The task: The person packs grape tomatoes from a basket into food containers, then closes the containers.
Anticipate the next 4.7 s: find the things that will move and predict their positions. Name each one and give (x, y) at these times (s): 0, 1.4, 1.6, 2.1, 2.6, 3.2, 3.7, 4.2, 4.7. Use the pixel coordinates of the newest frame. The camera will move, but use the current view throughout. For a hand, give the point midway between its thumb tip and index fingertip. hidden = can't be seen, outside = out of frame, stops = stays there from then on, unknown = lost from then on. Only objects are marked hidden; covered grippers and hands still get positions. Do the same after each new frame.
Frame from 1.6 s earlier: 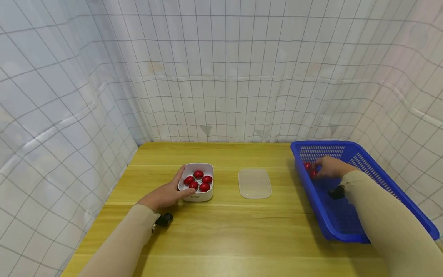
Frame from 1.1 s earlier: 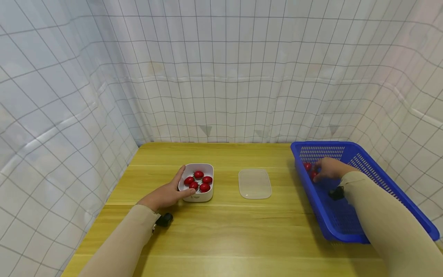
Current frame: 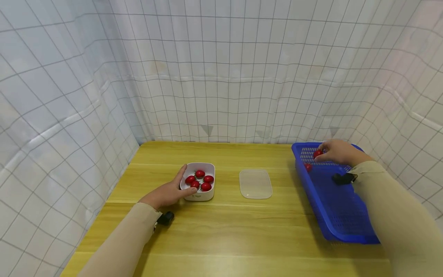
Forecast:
red grape tomato: (318, 155) (228, 156) (218, 160) (207, 167) (203, 169) (206, 173) (208, 177) stops
right hand: (308, 157) (219, 159) (210, 164) (198, 170) (195, 172) (193, 171) (214, 147) (279, 139) (303, 161)

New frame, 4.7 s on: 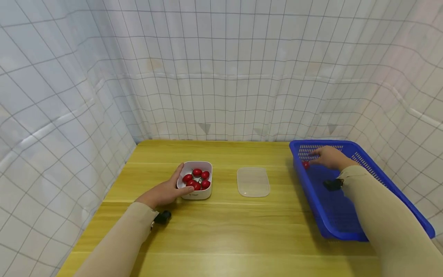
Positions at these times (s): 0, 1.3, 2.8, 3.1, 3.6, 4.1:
red grape tomato: (306, 164) (309, 166) (311, 167) (311, 167) (314, 160) (288, 139)
right hand: (301, 159) (301, 169) (304, 169) (304, 170) (305, 163) (277, 140)

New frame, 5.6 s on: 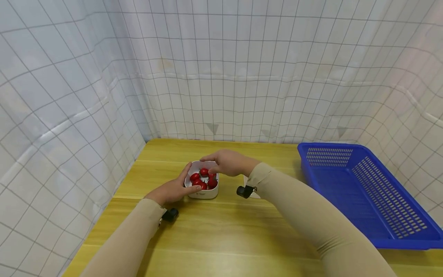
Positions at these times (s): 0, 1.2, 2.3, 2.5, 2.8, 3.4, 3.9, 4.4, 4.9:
red grape tomato: hidden hidden hidden hidden hidden (331, 209) (333, 207) (335, 205) (338, 203)
right hand: (198, 167) (307, 170) (322, 211) (321, 214) (322, 217) (323, 212) (325, 209) (328, 209) (330, 206)

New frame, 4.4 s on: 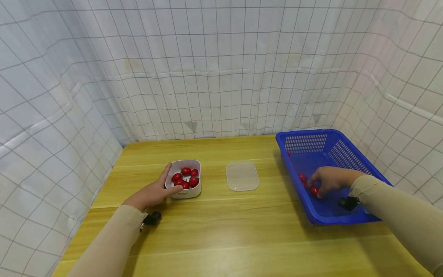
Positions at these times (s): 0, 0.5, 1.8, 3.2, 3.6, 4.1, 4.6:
red grape tomato: (314, 191) (317, 189) (197, 164) (191, 182) stops
right hand: (307, 195) (308, 192) (189, 169) (191, 154) (241, 145) (290, 163) (296, 177)

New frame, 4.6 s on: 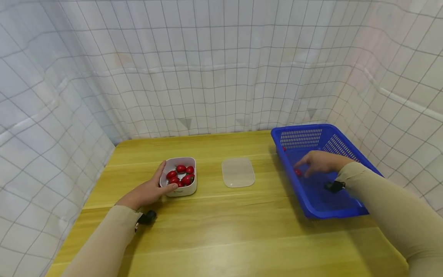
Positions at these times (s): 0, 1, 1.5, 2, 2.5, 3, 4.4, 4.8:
red grape tomato: (298, 172) (302, 173) (302, 173) (302, 174) (302, 172) (303, 158) (180, 167) (178, 169)
right hand: (292, 173) (295, 175) (295, 176) (295, 176) (295, 175) (294, 161) (171, 170) (166, 170)

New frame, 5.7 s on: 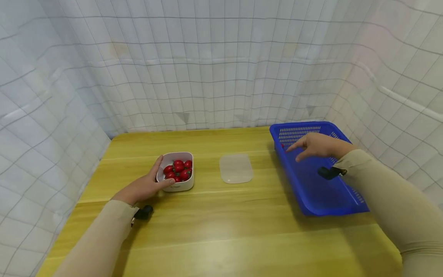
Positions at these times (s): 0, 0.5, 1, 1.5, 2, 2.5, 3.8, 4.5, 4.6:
red grape tomato: hidden hidden hidden hidden (299, 180) (299, 165) (185, 159) (176, 165) (176, 164)
right hand: (282, 157) (288, 175) (290, 179) (290, 179) (290, 179) (292, 168) (178, 162) (168, 165) (170, 163)

